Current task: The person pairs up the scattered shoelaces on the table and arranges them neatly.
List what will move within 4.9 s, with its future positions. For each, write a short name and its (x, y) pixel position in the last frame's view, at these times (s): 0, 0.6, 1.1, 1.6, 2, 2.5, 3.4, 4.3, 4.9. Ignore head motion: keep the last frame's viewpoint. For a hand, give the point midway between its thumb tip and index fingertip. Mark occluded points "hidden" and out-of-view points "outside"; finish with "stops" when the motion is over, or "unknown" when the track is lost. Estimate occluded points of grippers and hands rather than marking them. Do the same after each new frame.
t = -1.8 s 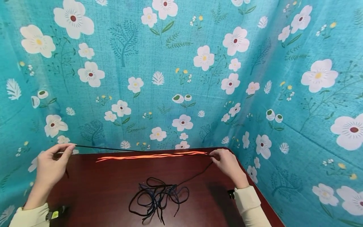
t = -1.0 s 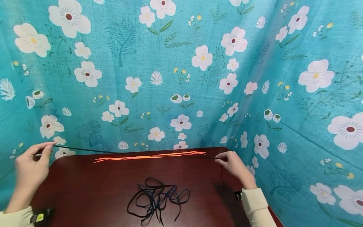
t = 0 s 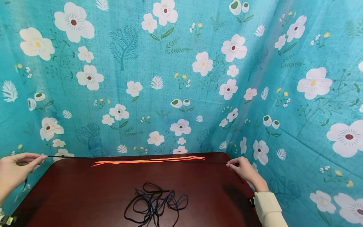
black shoelace: (142, 162) (144, 162) (145, 163) (143, 168) (144, 166) (144, 171) (144, 168) (147, 168) (148, 169)
left hand: (43, 157) (39, 161) (35, 161) (35, 161) (35, 161) (34, 165) (36, 164) (45, 169) (54, 168)
right hand: (230, 165) (236, 161) (239, 158) (240, 161) (242, 161) (240, 160) (242, 162) (237, 163) (237, 161)

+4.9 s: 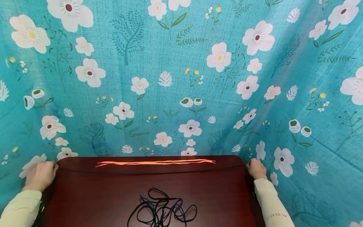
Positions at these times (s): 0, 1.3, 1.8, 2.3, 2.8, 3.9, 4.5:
black shoelace: (156, 200) (156, 200) (156, 200) (156, 200) (156, 200) (158, 191) (164, 189)
right hand: (252, 168) (248, 167) (249, 168) (248, 170) (222, 172) (166, 196) (168, 192)

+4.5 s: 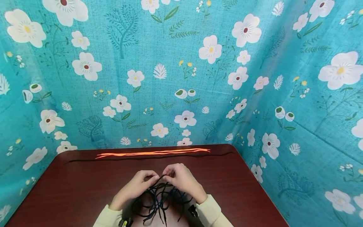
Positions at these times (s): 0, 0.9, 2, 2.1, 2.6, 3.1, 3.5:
black shoelace: (162, 177) (159, 175) (153, 172) (151, 172) (142, 172) (134, 170) (127, 167)
left hand: (162, 179) (149, 177) (116, 174) (115, 174) (92, 172) (62, 166) (32, 157)
right hand: (166, 178) (176, 175) (190, 173) (191, 173) (191, 174) (192, 177) (195, 177)

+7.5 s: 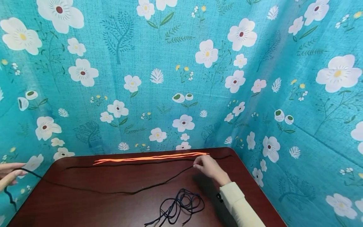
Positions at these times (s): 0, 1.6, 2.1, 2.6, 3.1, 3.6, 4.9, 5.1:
black shoelace: (128, 193) (146, 175) (147, 170) (146, 169) (145, 165) (148, 171) (149, 168) (149, 165)
right hand: (197, 167) (252, 162) (254, 162) (253, 161) (252, 163) (250, 168) (241, 162) (240, 161)

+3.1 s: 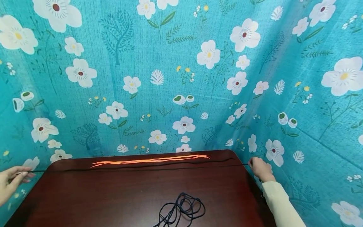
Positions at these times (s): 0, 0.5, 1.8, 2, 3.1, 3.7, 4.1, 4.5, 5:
navy blue shoelace: (185, 204) (185, 204) (185, 204) (185, 204) (185, 204) (185, 204) (185, 204) (183, 199) (174, 196)
left hand: (31, 169) (41, 170) (56, 182) (57, 180) (54, 178) (74, 191) (107, 207) (141, 211) (171, 195)
right hand: (253, 166) (252, 171) (243, 165) (242, 164) (241, 166) (226, 178) (204, 186) (192, 197) (179, 195)

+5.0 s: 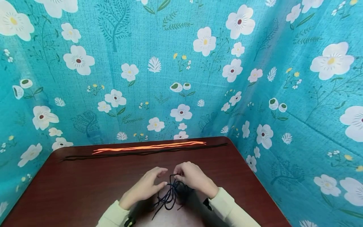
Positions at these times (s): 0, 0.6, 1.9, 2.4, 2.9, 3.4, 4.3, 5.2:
navy blue shoelace: (172, 178) (167, 170) (147, 165) (129, 164) (121, 166) (120, 164) (122, 154) (132, 152)
navy blue shoelace: (167, 199) (167, 199) (167, 199) (177, 189) (182, 187) (191, 191) stops
left hand: (170, 177) (165, 173) (114, 156) (63, 149) (31, 156) (8, 153) outside outside
right hand: (178, 177) (176, 170) (181, 172) (185, 178) (193, 175) (205, 169) (226, 154) (240, 147)

